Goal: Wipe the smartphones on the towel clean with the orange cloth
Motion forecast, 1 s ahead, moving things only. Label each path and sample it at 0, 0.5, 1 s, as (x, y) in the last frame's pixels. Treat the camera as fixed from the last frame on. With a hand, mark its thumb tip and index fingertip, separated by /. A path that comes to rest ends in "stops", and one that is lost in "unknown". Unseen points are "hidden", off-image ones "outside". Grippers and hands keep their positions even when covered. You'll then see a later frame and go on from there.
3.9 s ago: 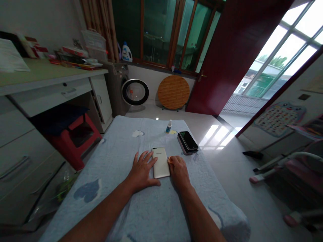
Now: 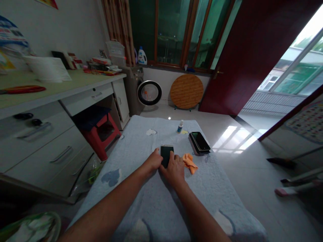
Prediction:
white-gold smartphone: (167, 157) (179, 149) (201, 138)
left hand: (161, 159)/(164, 151) (173, 157)/(176, 147) (197, 142)/(199, 143)
right hand: (162, 164)/(170, 153) (177, 156)/(184, 144) (199, 145)/(206, 134)

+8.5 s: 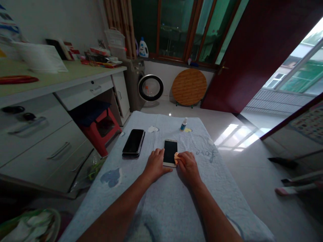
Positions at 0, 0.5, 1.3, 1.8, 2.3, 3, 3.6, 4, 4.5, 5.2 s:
orange cloth: (177, 158) (175, 154) (168, 140) (165, 141) (165, 162) (165, 161) (176, 148) (169, 156) (173, 141) (168, 141)
right hand: (180, 159)/(176, 157) (177, 154)/(173, 152) (170, 141)/(168, 140) (167, 140)/(166, 141) (168, 161)/(164, 164) (168, 162)/(165, 164) (178, 150)/(174, 149) (169, 160)/(168, 160) (173, 142)/(172, 143) (170, 143)/(168, 144)

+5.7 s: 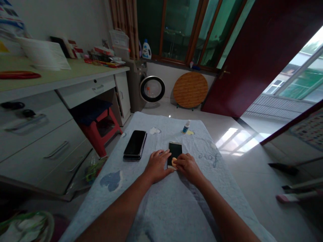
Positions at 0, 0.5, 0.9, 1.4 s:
orange cloth: (174, 161) (174, 147) (177, 164) (178, 144)
right hand: (176, 164)/(173, 164) (174, 150)/(172, 150) (179, 166)/(175, 166) (177, 144)/(177, 146)

